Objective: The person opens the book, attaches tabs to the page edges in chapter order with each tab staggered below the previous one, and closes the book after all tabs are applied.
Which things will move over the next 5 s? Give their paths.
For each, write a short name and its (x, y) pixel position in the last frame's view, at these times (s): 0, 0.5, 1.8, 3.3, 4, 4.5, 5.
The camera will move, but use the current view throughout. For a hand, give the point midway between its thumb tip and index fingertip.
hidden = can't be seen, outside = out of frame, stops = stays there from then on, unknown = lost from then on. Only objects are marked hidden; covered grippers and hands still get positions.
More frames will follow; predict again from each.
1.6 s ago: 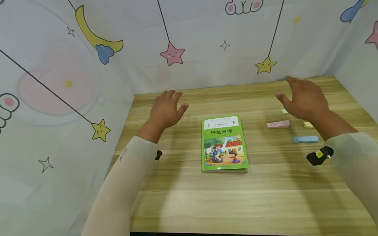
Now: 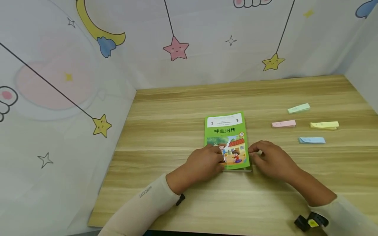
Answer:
green paperback book: (227, 141) (226, 136) (209, 136) stops
left hand: (219, 165) (221, 157) (215, 157) (210, 144) (208, 154) (213, 153) (198, 135)
right hand: (246, 152) (240, 146) (237, 152) (240, 142) (239, 155) (237, 149) (239, 154)

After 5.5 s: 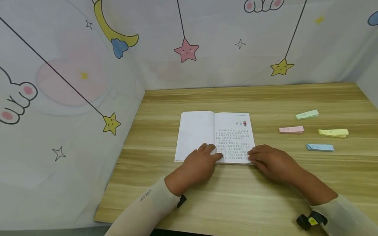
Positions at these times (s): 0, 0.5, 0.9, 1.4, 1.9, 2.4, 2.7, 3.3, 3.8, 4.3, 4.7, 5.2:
single pink sticky tab: (291, 129) (291, 129) (279, 130) (280, 130) (279, 129) (278, 129) (277, 129) (257, 114) (249, 111) stops
right hand: (247, 161) (275, 129) (276, 128) (277, 129) (277, 129) (277, 130) (276, 131) (255, 114) (246, 112) stops

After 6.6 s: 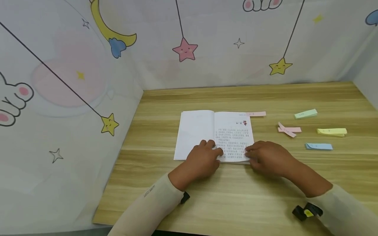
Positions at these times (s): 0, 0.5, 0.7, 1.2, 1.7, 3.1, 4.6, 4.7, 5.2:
left hand: (217, 157) (215, 151) (211, 133) (212, 155) (216, 155) (213, 148) (213, 138) (211, 135) (215, 153)
right hand: (244, 158) (243, 150) (244, 148) (245, 158) (242, 150) (247, 153) (238, 147) stops

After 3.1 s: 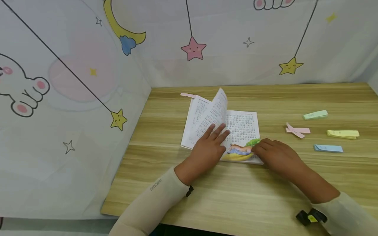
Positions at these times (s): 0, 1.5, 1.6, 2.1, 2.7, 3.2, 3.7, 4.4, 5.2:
left hand: (219, 146) (219, 136) (218, 134) (221, 151) (223, 148) (219, 135) (216, 147) (209, 129) (207, 129)
right hand: (253, 153) (245, 146) (245, 149) (247, 147) (256, 137) (242, 144) (247, 151) (248, 149) (249, 143)

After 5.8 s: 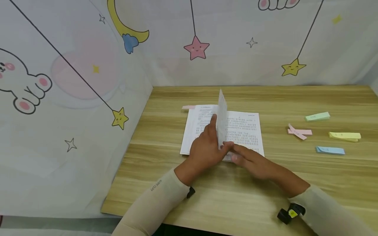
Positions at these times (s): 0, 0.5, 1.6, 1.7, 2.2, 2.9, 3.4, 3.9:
left hand: (219, 129) (217, 149) (217, 148) (220, 150) (217, 135) (225, 155) (208, 125) (211, 141)
right hand: (226, 150) (244, 157) (247, 159) (249, 157) (242, 141) (246, 147) (248, 160) (251, 157)

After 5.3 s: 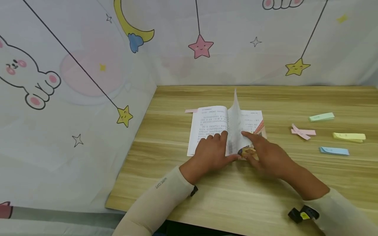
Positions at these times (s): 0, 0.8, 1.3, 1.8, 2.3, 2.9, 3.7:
left hand: (227, 146) (223, 133) (218, 144) (221, 148) (222, 146) (222, 134) (224, 153)
right hand: (241, 144) (233, 154) (250, 156) (254, 151) (246, 142) (248, 154) (245, 144)

